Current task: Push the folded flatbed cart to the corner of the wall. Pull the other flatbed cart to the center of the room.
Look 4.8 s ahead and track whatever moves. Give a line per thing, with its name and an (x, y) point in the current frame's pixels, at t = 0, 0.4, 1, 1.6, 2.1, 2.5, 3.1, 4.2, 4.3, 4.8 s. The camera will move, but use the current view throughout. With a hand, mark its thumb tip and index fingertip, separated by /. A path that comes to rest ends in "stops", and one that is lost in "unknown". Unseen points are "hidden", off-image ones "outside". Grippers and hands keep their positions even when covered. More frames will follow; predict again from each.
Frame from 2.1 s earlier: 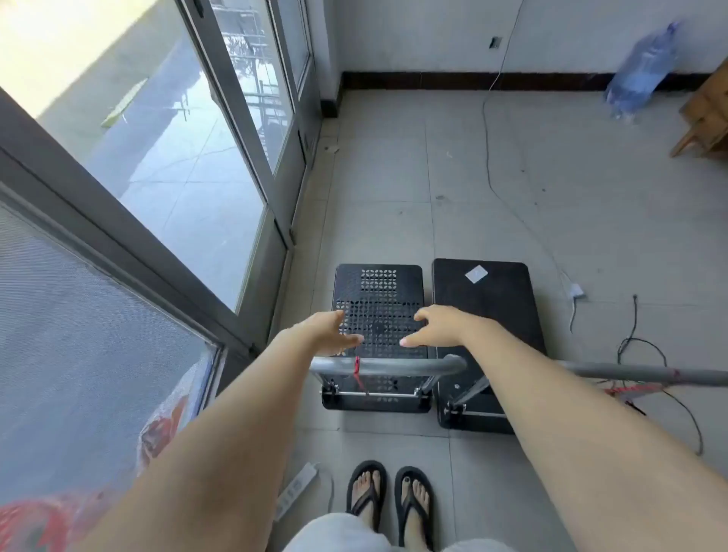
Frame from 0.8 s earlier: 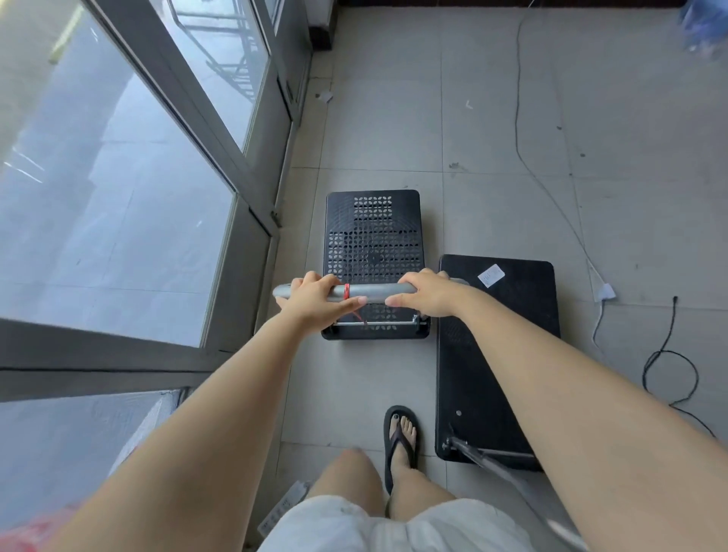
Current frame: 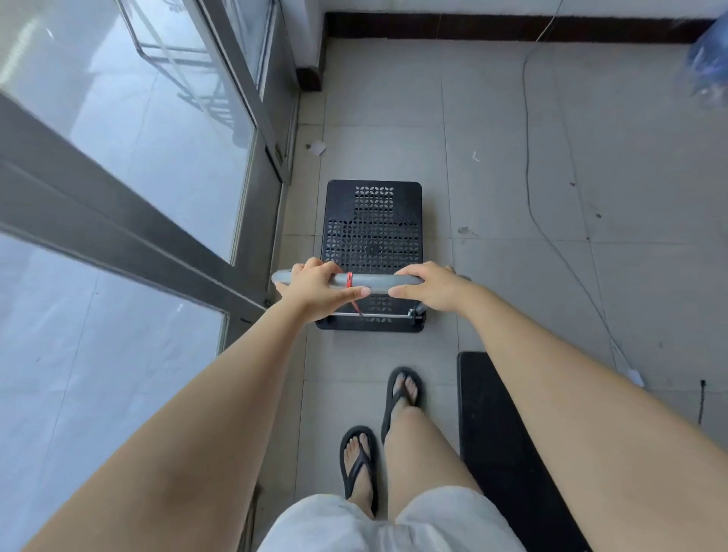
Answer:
black perforated flatbed cart: (372, 255) (375, 134) (352, 10) outside outside outside (353, 65) stops
left hand: (368, 281)/(346, 275) (371, 152)/(351, 159) (345, 16)/(330, 30) outside outside outside outside (654, 223)/(725, 292) (639, 275)/(704, 352) outside
right hand: (384, 283)/(387, 276) (385, 154)/(390, 157) (359, 20)/(366, 33) outside outside outside outside (569, 231)/(567, 292) (549, 278)/(540, 337) outside

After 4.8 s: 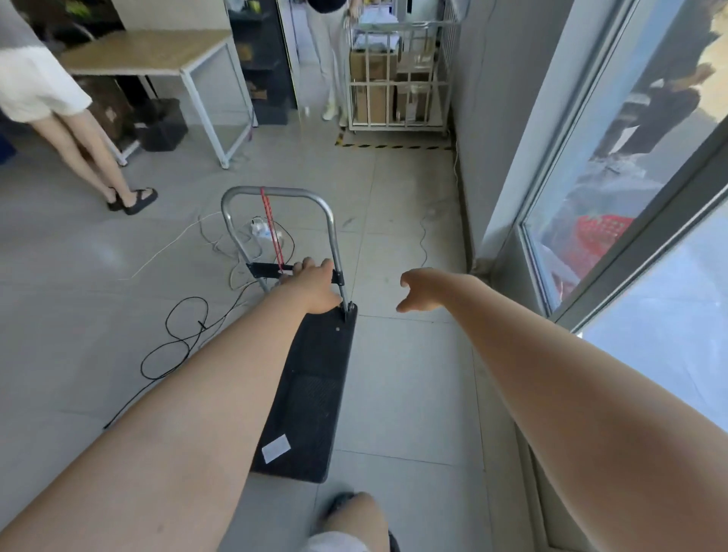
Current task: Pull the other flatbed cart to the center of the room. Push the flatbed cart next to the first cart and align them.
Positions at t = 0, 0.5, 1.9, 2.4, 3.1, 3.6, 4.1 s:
black solid flatbed cart with white sticker: (305, 381) (305, 381) (294, 202) (277, 208) (264, 246) (221, 315) (144, 438)
left hand: (339, 294)/(327, 264) (335, 195)/(318, 179) (275, 186)/(272, 204) (285, 199)/(298, 207) (270, 238)/(291, 246) (227, 310)/(253, 312) (159, 426)/(194, 416)
right hand: (399, 303)/(406, 281) (390, 191)/(390, 183) (265, 170)/(237, 177) (273, 195)/(261, 210) (259, 234)/(248, 251) (215, 304)/(210, 318) (144, 414)/(140, 426)

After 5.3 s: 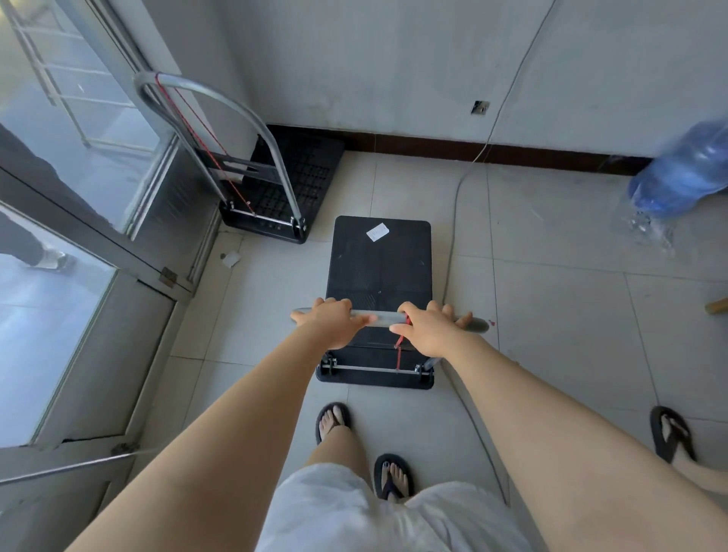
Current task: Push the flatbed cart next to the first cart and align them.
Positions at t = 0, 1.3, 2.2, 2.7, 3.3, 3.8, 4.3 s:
black perforated flatbed cart: (281, 184) (281, 184) (281, 184) (281, 184) (251, 77) (237, 66) (238, 67)
black solid flatbed cart with white sticker: (379, 298) (376, 178) (376, 165) (375, 165) (356, 156) stops
left hand: (371, 310)/(344, 321) (365, 114)/(347, 130) (364, 91)/(347, 105) (341, 68)/(334, 76) (252, 95)/(246, 95) (257, 91)/(250, 91) (256, 95)/(251, 90)
right hand: (395, 322)/(403, 319) (384, 119)/(393, 125) (382, 97)/(389, 103) (382, 97)/(386, 94) (257, 81)/(271, 78) (250, 85)/(253, 90) (248, 86)/(259, 93)

